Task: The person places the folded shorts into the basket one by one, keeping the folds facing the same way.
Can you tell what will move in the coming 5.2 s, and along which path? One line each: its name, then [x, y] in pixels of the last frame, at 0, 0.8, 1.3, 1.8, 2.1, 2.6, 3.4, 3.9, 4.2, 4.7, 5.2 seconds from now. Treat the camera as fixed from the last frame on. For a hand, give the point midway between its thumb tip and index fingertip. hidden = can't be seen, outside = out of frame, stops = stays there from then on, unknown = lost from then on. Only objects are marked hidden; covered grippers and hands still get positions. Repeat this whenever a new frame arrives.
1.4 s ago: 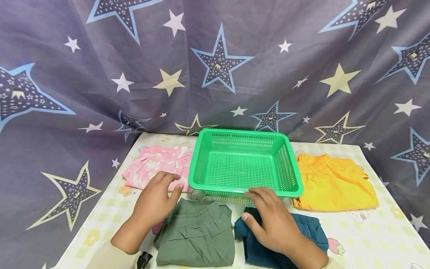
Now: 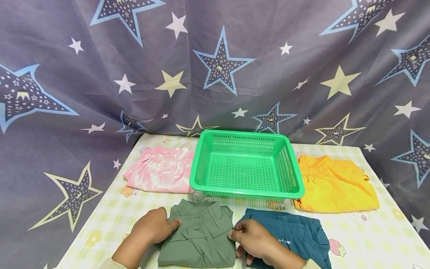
folded olive green shorts: [198, 234] [199, 234] [199, 234] [200, 232] [203, 232] [210, 231] [226, 229] [234, 212] [237, 204] [238, 187] [241, 173]
left hand: [169, 221] [172, 219] [172, 220] [172, 217] [176, 215] [180, 214] [191, 208] [199, 191] [199, 186] [206, 170] [209, 157]
right hand: [226, 232] [221, 235] [220, 233] [223, 228] [227, 225] [238, 223] [253, 220] [258, 204] [262, 196] [265, 181] [265, 168]

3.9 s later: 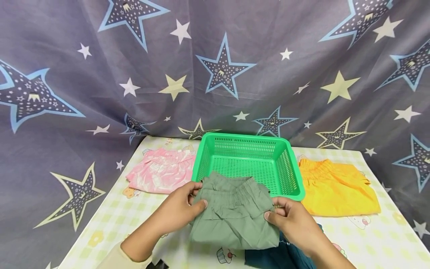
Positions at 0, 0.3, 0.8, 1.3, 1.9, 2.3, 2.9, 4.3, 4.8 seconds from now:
folded olive green shorts: [234, 213] [237, 205] [239, 188] [242, 174] [243, 168] [242, 169] [241, 173] [241, 175] [244, 176]
left hand: [200, 192] [201, 187] [207, 172] [211, 158] [214, 153] [216, 157] [218, 164] stops
right hand: [259, 206] [262, 198] [265, 183] [266, 170] [264, 162] [262, 163] [261, 168] [260, 174] [266, 162]

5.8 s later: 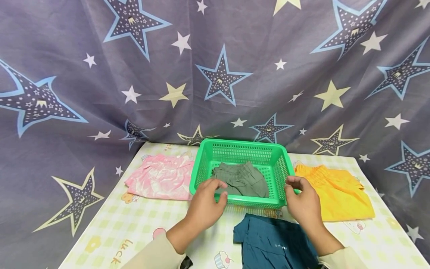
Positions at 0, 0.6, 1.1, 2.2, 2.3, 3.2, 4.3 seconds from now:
folded dark teal shorts: [277, 243] [277, 243] [277, 243] [279, 242] [278, 242] [259, 243] [255, 243]
left hand: [221, 190] [225, 210] [228, 217] [233, 223] [233, 223] [222, 228] [225, 221]
right hand: [282, 180] [300, 199] [310, 223] [309, 247] [307, 247] [285, 240] [280, 231]

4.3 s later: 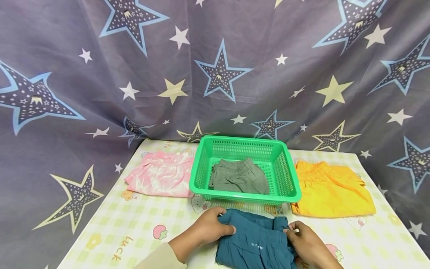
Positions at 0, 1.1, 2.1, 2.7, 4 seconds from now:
folded dark teal shorts: [255, 241] [241, 238] [242, 237] [244, 234] [244, 200]
left hand: [225, 219] [209, 218] [210, 218] [210, 214] [208, 178]
right hand: [279, 228] [264, 233] [263, 227] [268, 223] [269, 190]

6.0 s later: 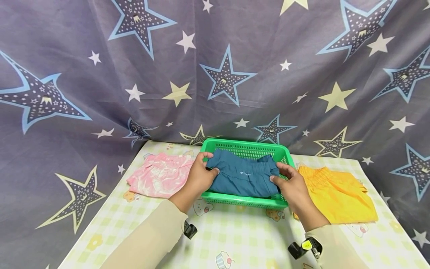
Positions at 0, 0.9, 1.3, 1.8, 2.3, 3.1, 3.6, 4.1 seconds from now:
folded pink and white shorts: [161, 176] [161, 176] [161, 176] [161, 176] [161, 176] [162, 177] [163, 189] [165, 218]
left hand: [211, 162] [216, 167] [217, 170] [216, 169] [182, 159] [176, 185] [168, 197] [166, 219]
right hand: [267, 168] [259, 178] [260, 181] [261, 178] [272, 176] [245, 211] [238, 223] [239, 223]

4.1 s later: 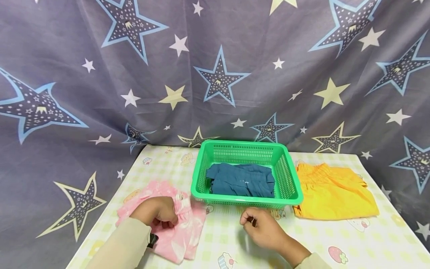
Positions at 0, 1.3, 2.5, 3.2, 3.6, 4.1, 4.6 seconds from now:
folded pink and white shorts: [165, 220] [196, 234] [213, 240] [217, 239] [224, 240] [235, 240] [237, 241]
left hand: [166, 222] [200, 246] [215, 243] [183, 218] [189, 226] [202, 222] [204, 227]
right hand: [238, 223] [231, 228] [234, 229] [242, 229] [247, 230] [258, 231] [261, 231]

